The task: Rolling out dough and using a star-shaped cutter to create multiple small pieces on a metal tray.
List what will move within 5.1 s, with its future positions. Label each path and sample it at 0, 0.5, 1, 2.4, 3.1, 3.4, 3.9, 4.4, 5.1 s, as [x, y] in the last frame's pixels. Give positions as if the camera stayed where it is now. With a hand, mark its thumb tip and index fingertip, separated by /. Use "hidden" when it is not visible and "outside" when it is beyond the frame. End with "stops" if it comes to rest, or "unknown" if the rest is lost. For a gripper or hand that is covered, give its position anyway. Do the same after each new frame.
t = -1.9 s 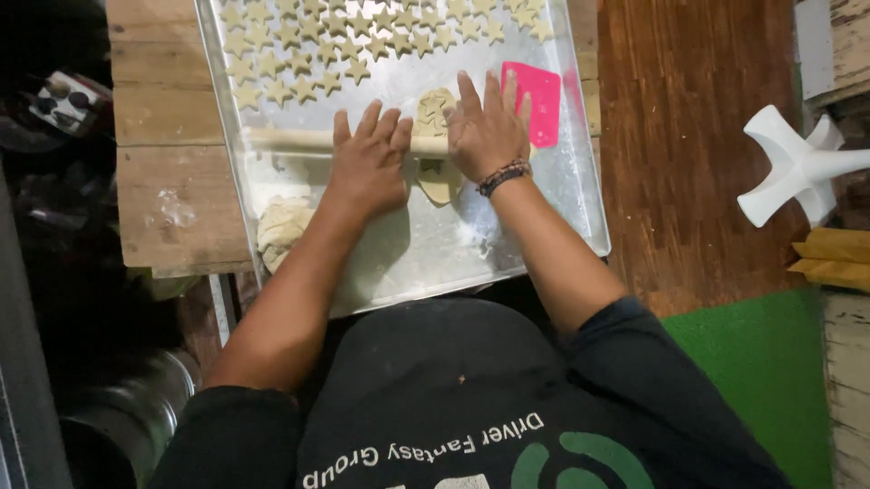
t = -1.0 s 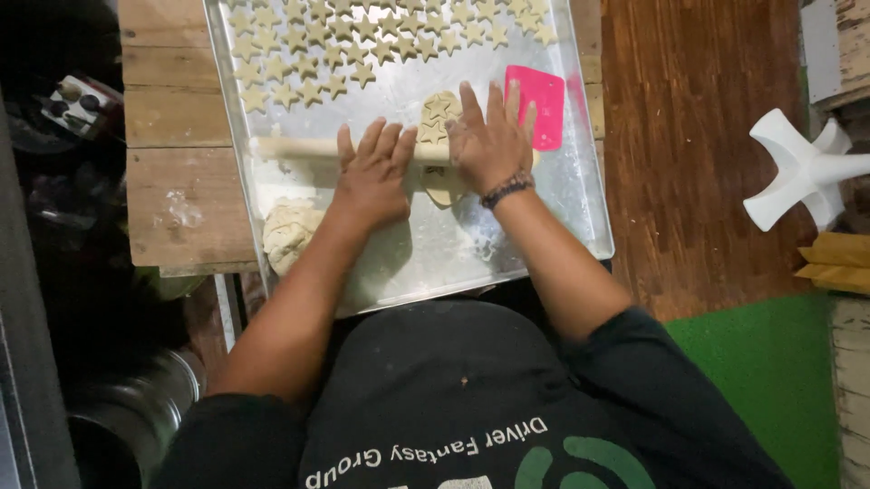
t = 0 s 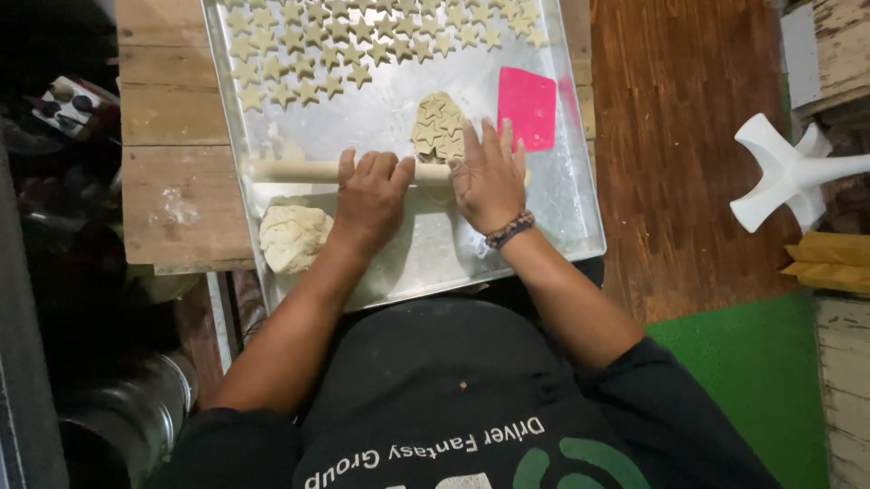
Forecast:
wooden rolling pin: [386, 173] [379, 204] stops
metal star cutter: [431, 159] [430, 162] [428, 160] [452, 176] stops
left hand: [398, 177]/[410, 165] [403, 216]/[410, 215] [404, 217]/[410, 215] [404, 217]/[411, 216] [406, 217]/[412, 214] [405, 217]/[411, 215] [406, 213]/[412, 214] stops
right hand: [454, 160]/[466, 122] [435, 173]/[434, 130] [435, 171]/[432, 118] [457, 190]/[479, 139] [455, 191]/[479, 142] [476, 195]/[494, 145] [474, 194]/[486, 146] [469, 186]/[480, 140] [480, 191]/[493, 147]

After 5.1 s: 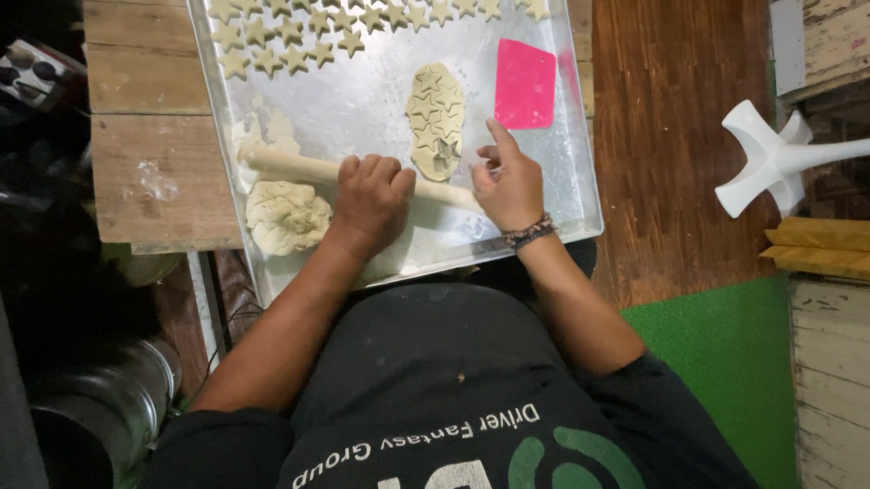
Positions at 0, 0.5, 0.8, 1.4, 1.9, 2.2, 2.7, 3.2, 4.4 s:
wooden rolling pin: [370, 179] [378, 150] [376, 138] [382, 136] [381, 132] [383, 148] [383, 165] [375, 197] [386, 197]
metal star cutter: [444, 151] [444, 151] [444, 151] [444, 151] [444, 151] [444, 151] [444, 151] [448, 152] [490, 162]
left hand: [395, 186]/[401, 189] [391, 156]/[404, 151] [401, 157]/[413, 111] [399, 156]/[419, 96] [388, 157]/[419, 92] [392, 177]/[417, 119] [393, 210]/[420, 156] [403, 227]/[425, 202] [260, 132]/[249, 84]
right hand: [476, 168]/[491, 122] [473, 120]/[477, 84] [469, 102]/[479, 66] [467, 94]/[479, 57] [461, 94]/[477, 56] [460, 112]/[474, 70] [467, 157]/[478, 111] [447, 168]/[459, 127] [490, 114]/[492, 96]

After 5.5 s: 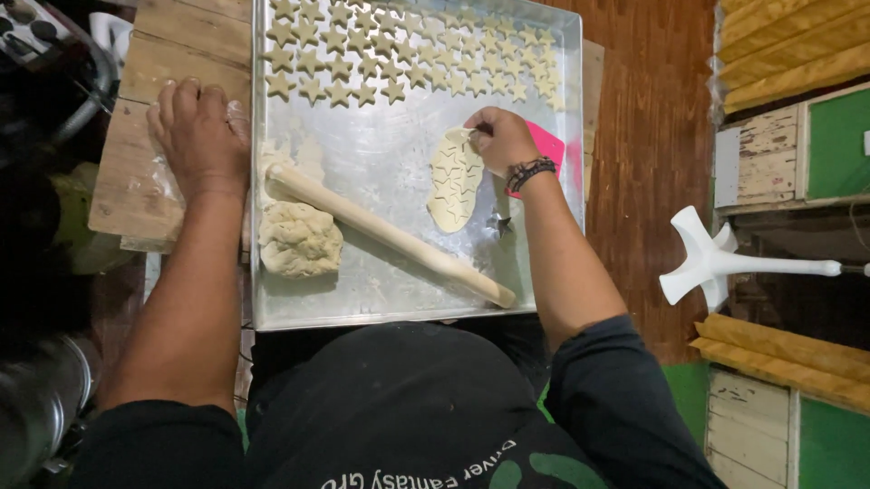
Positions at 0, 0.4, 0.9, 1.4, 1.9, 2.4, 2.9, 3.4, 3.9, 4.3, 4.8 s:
left hand: [228, 123]/[224, 104] [230, 121]/[223, 105] [231, 121]/[223, 107] [231, 119]/[225, 108] [424, 142]/[432, 114] [453, 135]/[458, 133] [450, 133]/[459, 128] [448, 124]/[452, 123] [449, 126]/[461, 129] [456, 148]/[460, 136] [456, 148]/[463, 134]
right hand: [482, 134]/[469, 132] [484, 135]/[468, 132] [488, 130]/[478, 122] [489, 131]/[483, 123] [477, 153]/[473, 120] [485, 138]/[480, 112] [464, 138]/[482, 103] [492, 127]/[500, 100] [463, 171]/[479, 113] stops

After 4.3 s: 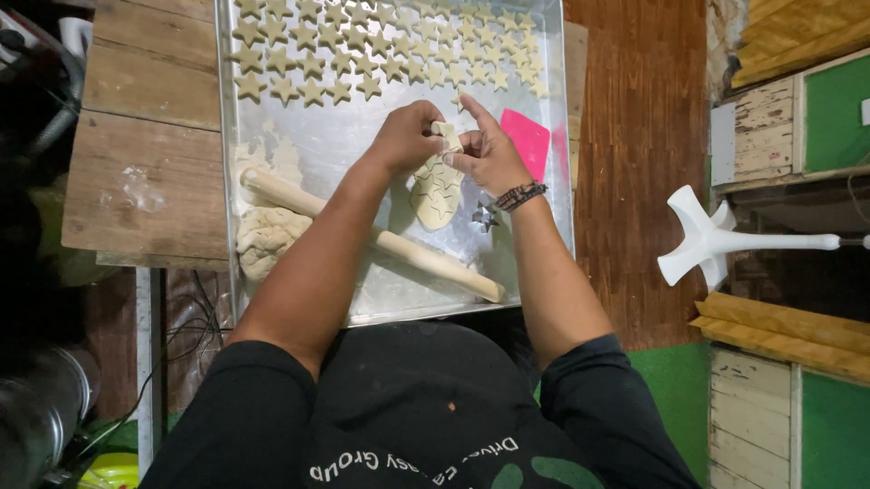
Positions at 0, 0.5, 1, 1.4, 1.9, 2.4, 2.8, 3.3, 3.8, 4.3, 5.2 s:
flat dough sheet with star cuts: [436, 182] [435, 183] [436, 183] [436, 183] [434, 183] [436, 183] [436, 183] [438, 183] [441, 187] [447, 207] [508, 192]
small dough star: [449, 139] [449, 137] [450, 134] [450, 133] [450, 129] [455, 131] [456, 132] [457, 139] [459, 145] [482, 166] [462, 135]
left hand: [438, 143]/[442, 130] [438, 143]/[444, 129] [439, 139]/[444, 128] [438, 137]/[443, 128] [437, 131]/[441, 126] [444, 130]/[443, 127] [442, 134]/[443, 129] [437, 140]/[435, 134] [445, 145]/[442, 147] [474, 172]/[483, 163] [419, 195]/[418, 190]
right hand: [448, 163]/[467, 99] [448, 168]/[464, 103] [449, 165]/[465, 102] [453, 159]/[467, 102] [457, 137]/[468, 107] [459, 147]/[469, 111] [472, 142]/[473, 125] [469, 159]/[468, 157] [463, 160]/[465, 138] [460, 185]/[470, 159] [503, 202]/[515, 192]

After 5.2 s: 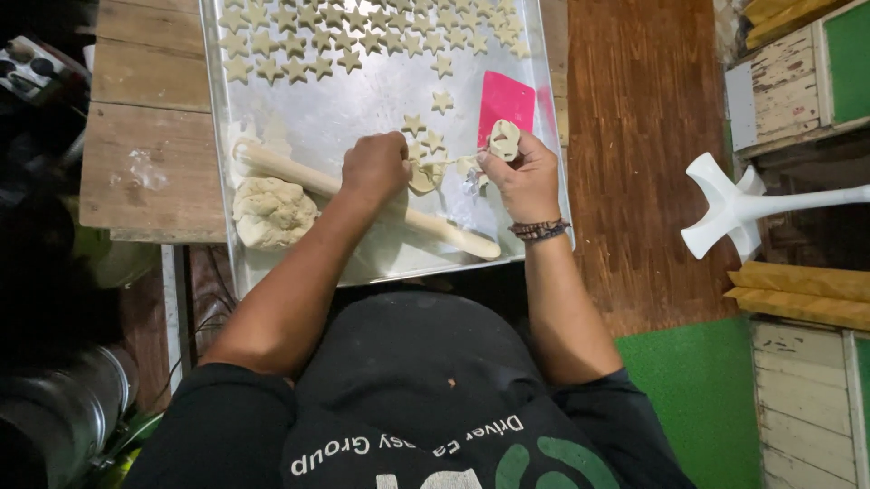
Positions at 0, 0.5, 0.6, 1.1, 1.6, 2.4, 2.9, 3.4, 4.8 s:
flat dough sheet with star cuts: [489, 149] [465, 130] [463, 133] [418, 156] [303, 151] [182, 166] stops
pink plastic scraper: [507, 109] [507, 109] [507, 109] [507, 109] [505, 106] [446, 86] [453, 88] [504, 99] [504, 92]
small dough star: [442, 65] [442, 65] [442, 65] [442, 65] [442, 65] [442, 65] [458, 59] [504, 59] [503, 50]
left hand: [406, 165]/[405, 161] [411, 171]/[411, 158] [411, 174]/[413, 162] [375, 144]/[401, 162] [284, 119]/[282, 128] [150, 132]/[149, 151] [157, 134]/[150, 149] stops
right hand: [482, 157]/[492, 144] [448, 138]/[458, 122] [442, 148]/[453, 128] [403, 174]/[406, 158] [500, 99]/[519, 92] [422, 113]/[432, 67] [436, 118]/[444, 80] [493, 110]/[496, 96] [493, 101]/[496, 85]

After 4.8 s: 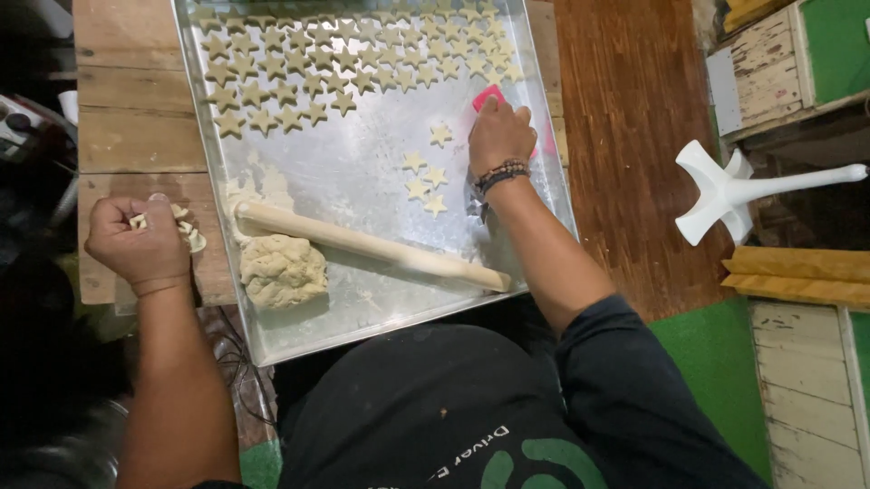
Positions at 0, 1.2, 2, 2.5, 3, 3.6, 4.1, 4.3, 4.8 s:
pink plastic scraper: [500, 117] [439, 141] [500, 122] [519, 133] [448, 155] [418, 186] [423, 183] [421, 198] [359, 201]
small dough star: [440, 134] [450, 120] [521, 98] [524, 89] stops
right hand: [489, 127]/[491, 109] [431, 162]/[430, 132] [491, 137]/[490, 117] [501, 156]/[517, 119] [446, 188]/[445, 173] [408, 194]/[403, 178] [420, 188]/[412, 186] [416, 202]/[404, 198] [328, 195]/[328, 195]

